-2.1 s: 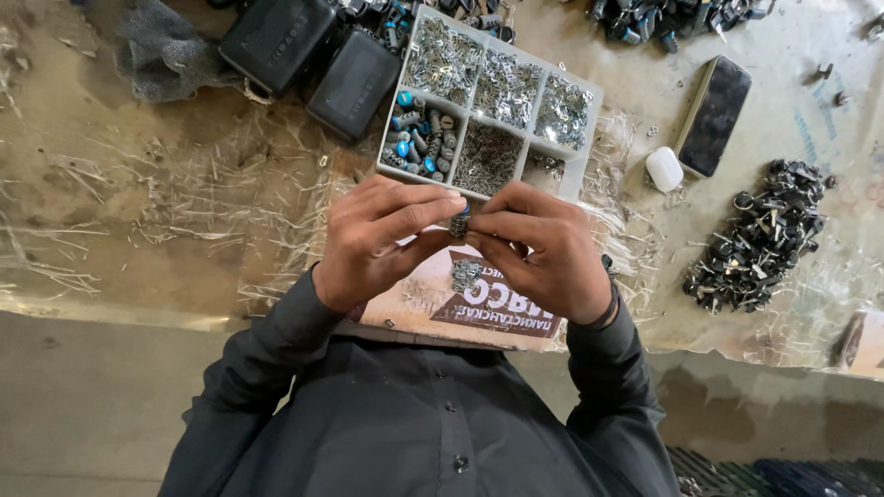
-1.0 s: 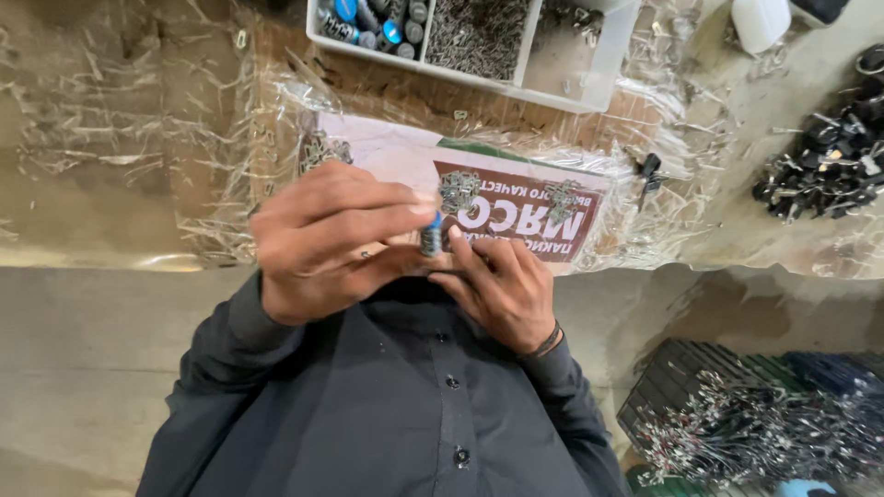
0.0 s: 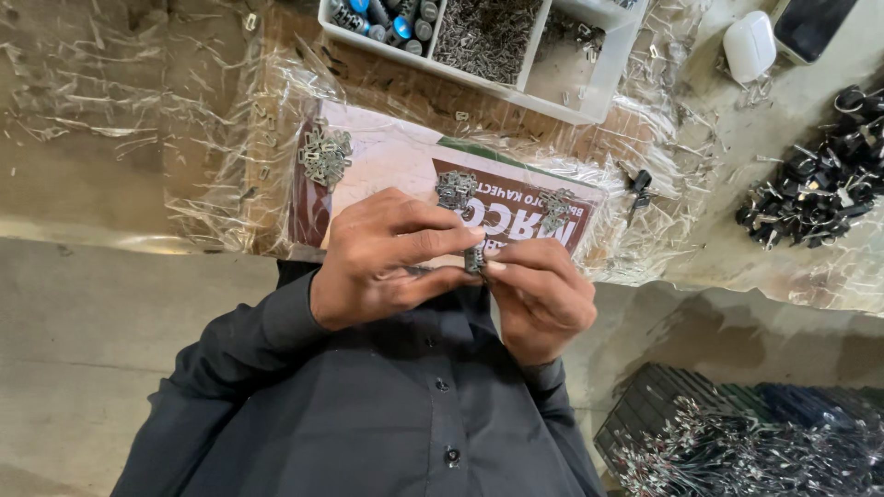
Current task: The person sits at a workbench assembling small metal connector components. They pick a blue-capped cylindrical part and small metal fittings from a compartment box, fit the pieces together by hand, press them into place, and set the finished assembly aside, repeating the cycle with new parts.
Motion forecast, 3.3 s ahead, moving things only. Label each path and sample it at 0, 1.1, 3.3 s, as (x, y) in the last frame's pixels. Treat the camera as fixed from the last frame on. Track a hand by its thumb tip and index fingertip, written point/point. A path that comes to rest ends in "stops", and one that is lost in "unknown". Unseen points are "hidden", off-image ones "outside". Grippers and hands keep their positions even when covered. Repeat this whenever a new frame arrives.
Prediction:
blue-capped lock cylinder: (474, 257) (517, 215) hidden
black-headed keys on ring: (638, 189) (651, 249) hidden
left hand: (463, 276)/(472, 234) (496, 221)/(521, 198) unknown
right hand: (484, 267)/(499, 263) (569, 229)/(586, 213) (791, 52)/outside

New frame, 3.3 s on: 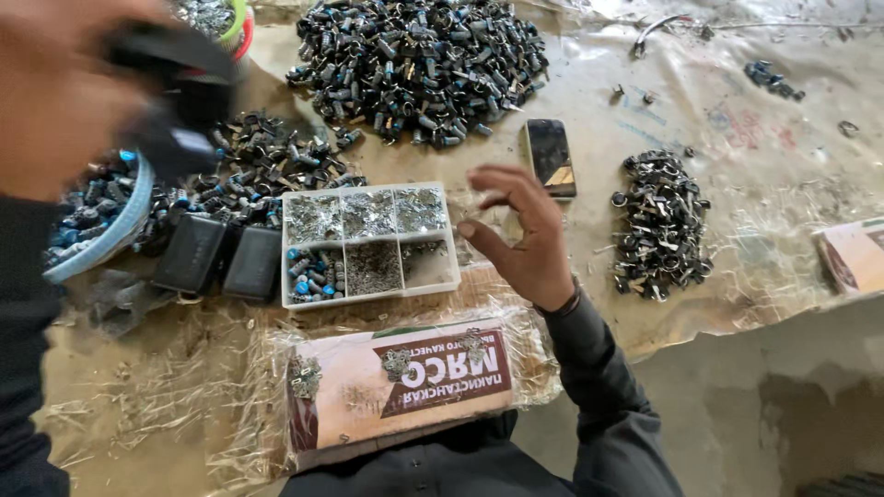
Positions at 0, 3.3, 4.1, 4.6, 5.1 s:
right hand: (462, 227)/(474, 179) outside (440, 418)/(443, 406) (419, 409)/(421, 399) (415, 406)/(419, 397)

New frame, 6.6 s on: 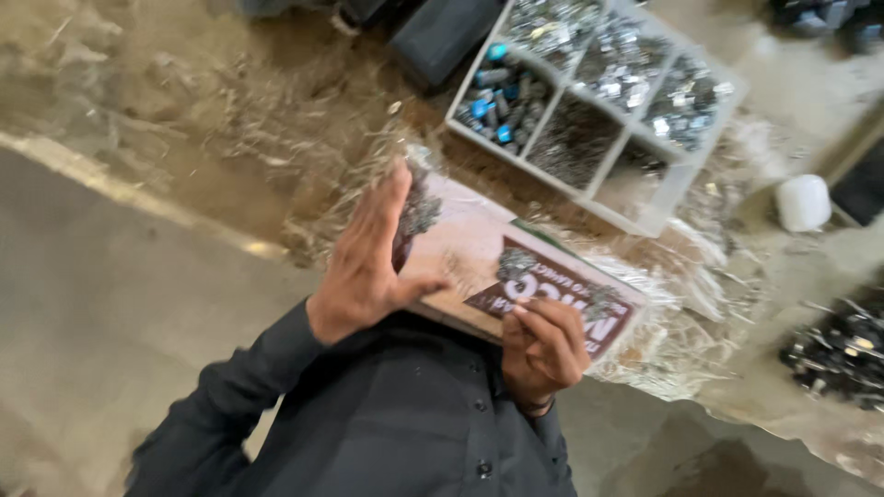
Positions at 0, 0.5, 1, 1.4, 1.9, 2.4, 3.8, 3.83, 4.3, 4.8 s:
left hand: (443, 282)/(394, 175) (448, 256)/(405, 129) (465, 301)/(450, 183) (471, 285)/(477, 193) (503, 283)/(522, 203) (493, 335)/(559, 237) (479, 331)/(551, 234) (477, 336)/(549, 240) (502, 189)/(529, 118) (544, 107)/(546, 88)
right hand: (510, 309)/(522, 309) (513, 308)/(527, 307) (514, 308)/(526, 305) (518, 309)/(529, 307) (518, 314)/(530, 312) (519, 313)/(529, 312) (520, 317)/(532, 316) (521, 317)/(532, 316) (522, 314)/(533, 311) (591, 306)/(610, 297)

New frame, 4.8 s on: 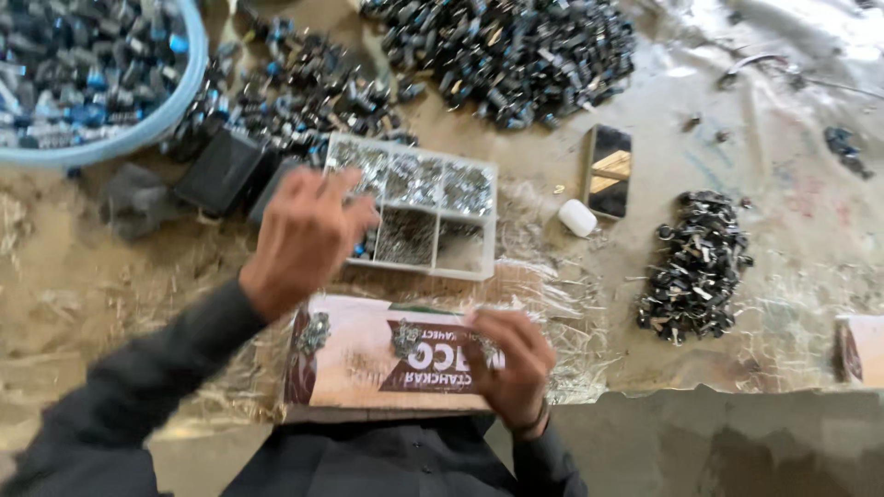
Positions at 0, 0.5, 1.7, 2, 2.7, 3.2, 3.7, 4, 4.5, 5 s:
blue-capped lock cylinder: hidden (442, 252) (411, 211) (410, 208) (412, 216) (408, 204) (412, 208) (413, 210) (408, 219) (407, 222)
left hand: (367, 220)/(364, 209) (437, 276)/(435, 235) (403, 228)/(396, 194) (403, 228)/(395, 195) (407, 230)/(403, 199) (403, 225)/(399, 191) (406, 224)/(399, 194) (408, 226)/(400, 197) (402, 231)/(400, 201) (402, 235)/(398, 204)
right hand: (461, 336)/(469, 323) (458, 255)/(452, 237) (419, 206)/(426, 204) (421, 207)/(423, 214) (426, 212)/(428, 206) (420, 201)/(425, 196) (427, 204)/(430, 213) (426, 206)/(425, 210) (418, 227)/(422, 225) (421, 222)/(423, 224)

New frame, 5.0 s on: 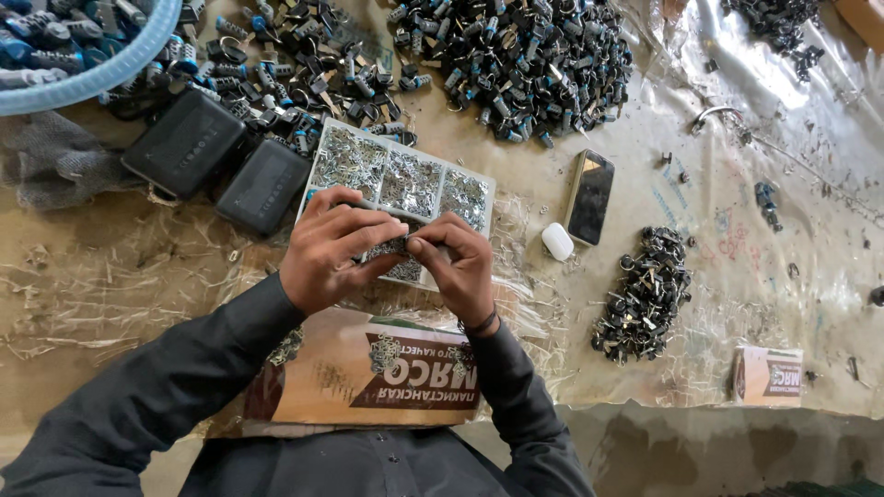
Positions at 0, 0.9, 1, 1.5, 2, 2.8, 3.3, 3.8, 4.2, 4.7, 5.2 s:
left hand: (395, 258)/(399, 228) (399, 246)/(401, 213) (399, 246)/(400, 211) (402, 249)/(396, 218) (399, 250)/(400, 219) (398, 253)/(403, 223) (397, 252)/(407, 226) (388, 245)/(388, 216) (387, 246)/(389, 213) (394, 253)/(392, 223) (391, 252)/(395, 227)
right hand: (414, 243)/(415, 244) (401, 244)/(399, 232) (411, 236)/(409, 224) (430, 235)/(430, 223) (420, 242)/(427, 220) (422, 245)/(429, 229) (420, 246)/(428, 230) (414, 235)/(422, 217) (410, 229)/(413, 224) (413, 242)/(409, 236) (405, 249)/(404, 243)

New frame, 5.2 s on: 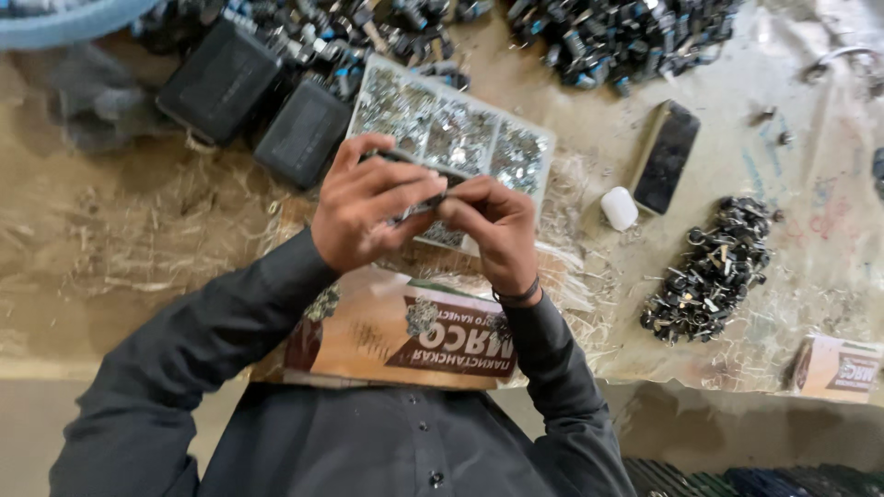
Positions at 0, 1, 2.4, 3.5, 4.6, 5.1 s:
left hand: (434, 212)/(440, 185) (428, 203)/(426, 173) (440, 213)/(438, 178) (435, 208)/(439, 183) (443, 212)/(441, 183) (442, 214)/(446, 183)
right hand: (449, 207)/(449, 200) (434, 220)/(441, 191) (459, 209)/(461, 193) (451, 206)/(459, 199) (459, 211)/(467, 200) (462, 210)/(470, 199)

